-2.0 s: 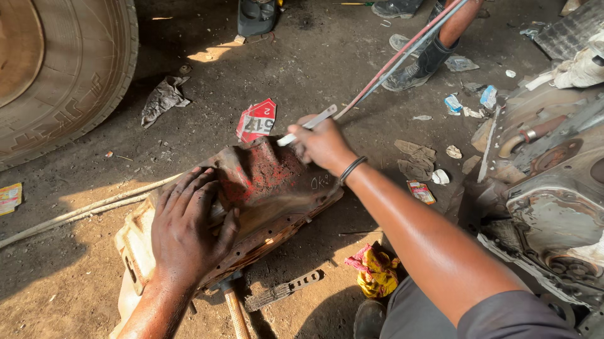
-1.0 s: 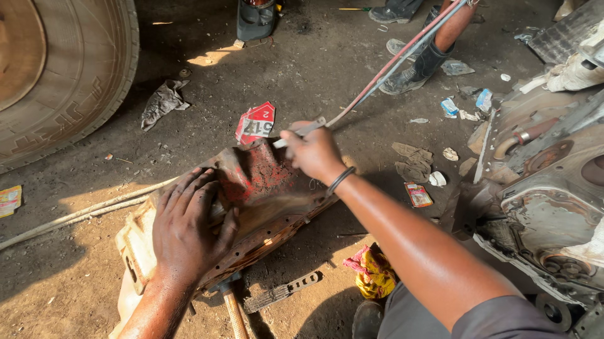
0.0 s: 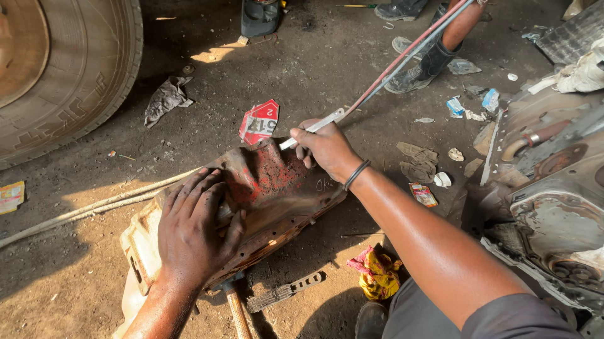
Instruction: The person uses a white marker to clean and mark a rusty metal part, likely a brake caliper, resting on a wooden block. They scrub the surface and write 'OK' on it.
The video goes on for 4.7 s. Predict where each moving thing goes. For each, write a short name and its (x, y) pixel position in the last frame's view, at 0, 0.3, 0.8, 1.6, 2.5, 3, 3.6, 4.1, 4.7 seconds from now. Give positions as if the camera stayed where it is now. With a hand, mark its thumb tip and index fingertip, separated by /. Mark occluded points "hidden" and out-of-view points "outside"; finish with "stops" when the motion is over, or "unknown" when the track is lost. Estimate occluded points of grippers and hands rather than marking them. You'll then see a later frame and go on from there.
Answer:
thin flat metal scraper blade: (312, 129) (313, 128) (310, 136) (319, 133) (327, 141) (322, 145) (323, 141) (323, 144) (325, 133)
right hand: (294, 130)/(297, 142) (294, 130)/(296, 145) (295, 135)/(302, 142) (302, 140)/(306, 150) (307, 146)/(310, 145) (307, 153)/(313, 155) (308, 144)/(310, 146) (307, 149)/(312, 151) (306, 133)/(309, 140)

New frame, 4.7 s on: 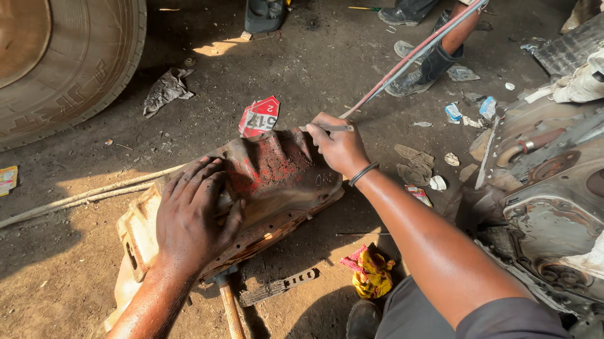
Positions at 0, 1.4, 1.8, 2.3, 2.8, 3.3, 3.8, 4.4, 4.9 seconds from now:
thin flat metal scraper blade: (327, 128) (322, 127) (318, 129) (321, 125) (314, 126) (312, 127) (310, 124) (304, 132) (304, 129)
right hand: (309, 127)/(312, 134) (303, 131)/(307, 142) (302, 130)/(309, 137) (304, 124)/(307, 136) (297, 127)/(300, 134) (298, 130)/(302, 138) (294, 126)/(301, 134) (285, 129)/(294, 135) (286, 127)/(292, 131)

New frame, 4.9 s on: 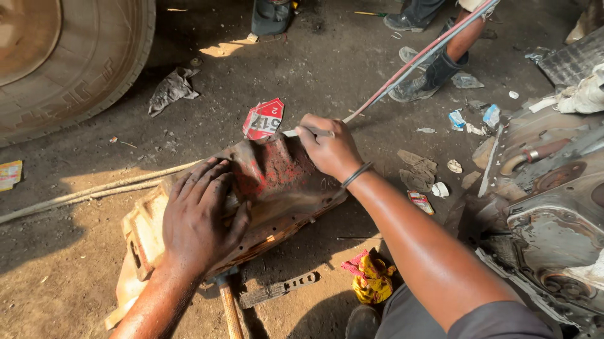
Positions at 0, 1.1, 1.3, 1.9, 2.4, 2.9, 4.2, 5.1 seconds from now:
thin flat metal scraper blade: (310, 132) (305, 146) (326, 130) (329, 125) (327, 126) (334, 137) (332, 157) (355, 178)
left hand: (243, 200)/(229, 172) (244, 202)/(229, 171) (245, 203)/(231, 172) (241, 200)/(228, 169) (244, 199)/(230, 172) (239, 198)/(226, 169) (247, 190)/(241, 174) (251, 205)/(234, 160)
right hand: (292, 129)/(297, 134) (294, 137)/(304, 137) (306, 129)/(312, 135) (311, 126)/(316, 136) (309, 127)/(312, 138) (318, 143)/(324, 153) (312, 156)/(316, 158) (331, 172)/(328, 180)

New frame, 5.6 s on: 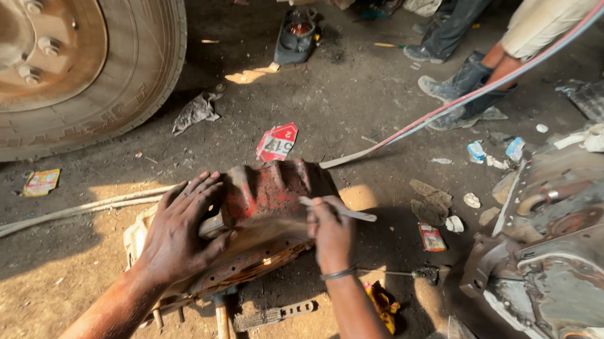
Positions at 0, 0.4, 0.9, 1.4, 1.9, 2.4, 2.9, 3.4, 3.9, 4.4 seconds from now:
thin flat metal scraper blade: (338, 209) (333, 216) (319, 223) (333, 208) (337, 207) (336, 199) (349, 185) (348, 188) (329, 185) (312, 186)
left hand: (230, 233)/(219, 180) (232, 234)/(224, 178) (233, 238)/(224, 179) (237, 240)/(226, 180) (239, 239)/(226, 178) (239, 234)/(227, 177) (243, 232)/(228, 176) (239, 230)/(220, 175) stops
right hand: (316, 201)/(311, 208) (311, 208)/(305, 214) (303, 209)/(298, 220) (309, 201)/(303, 207) (311, 197)/(308, 208) (315, 187)/(311, 196) (328, 172)/(321, 173) (325, 179)/(326, 179) (308, 178)/(311, 186) (304, 176)/(311, 183)

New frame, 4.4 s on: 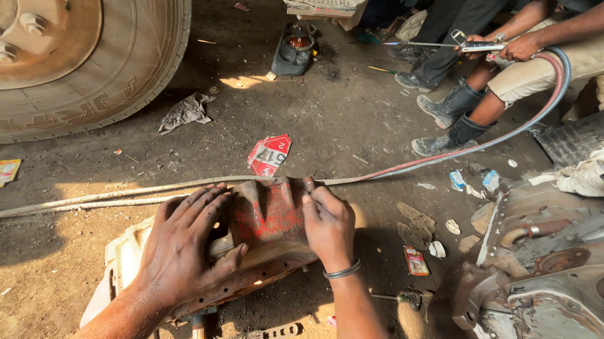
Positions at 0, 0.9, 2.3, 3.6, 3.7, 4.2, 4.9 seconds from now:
thin flat metal scraper blade: (318, 205) (297, 188) (285, 208) (283, 200) (281, 207) (294, 201) (335, 211)
left hand: (241, 251)/(223, 193) (244, 253)/(217, 186) (250, 249)/(210, 196) (251, 253)/(213, 192) (251, 251)/(212, 196) (250, 249)/(212, 193) (249, 250)/(211, 191)
right hand: (311, 194)/(316, 202) (270, 181)/(277, 193) (256, 210)/(270, 208) (261, 203)/(268, 200) (263, 206)/(269, 204) (272, 196)/(275, 195) (309, 199)/(311, 206)

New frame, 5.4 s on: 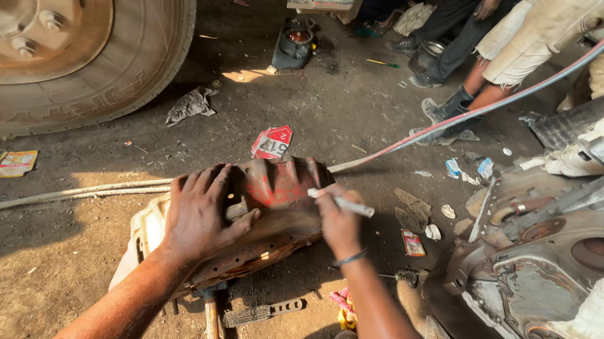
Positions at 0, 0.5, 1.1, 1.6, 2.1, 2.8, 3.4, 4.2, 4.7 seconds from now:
thin flat metal scraper blade: (341, 202) (328, 214) (346, 202) (345, 195) (342, 187) (357, 186) (326, 194) (337, 201) (338, 205)
left hand: (256, 216)/(226, 163) (253, 217)/(224, 163) (251, 213)/(223, 161) (250, 212)/(224, 161) (247, 210)/(227, 161) (246, 209)/(226, 159) (246, 208)/(225, 160) (251, 211)/(224, 162) (256, 216)/(225, 166)
right hand: (316, 194)/(311, 200) (310, 201)/(307, 215) (322, 192)/(321, 198) (327, 183)/(325, 195) (326, 181)/(328, 187) (337, 179)/(337, 188) (308, 188)/(307, 202) (317, 186)/(308, 188) (313, 196)/(315, 192)

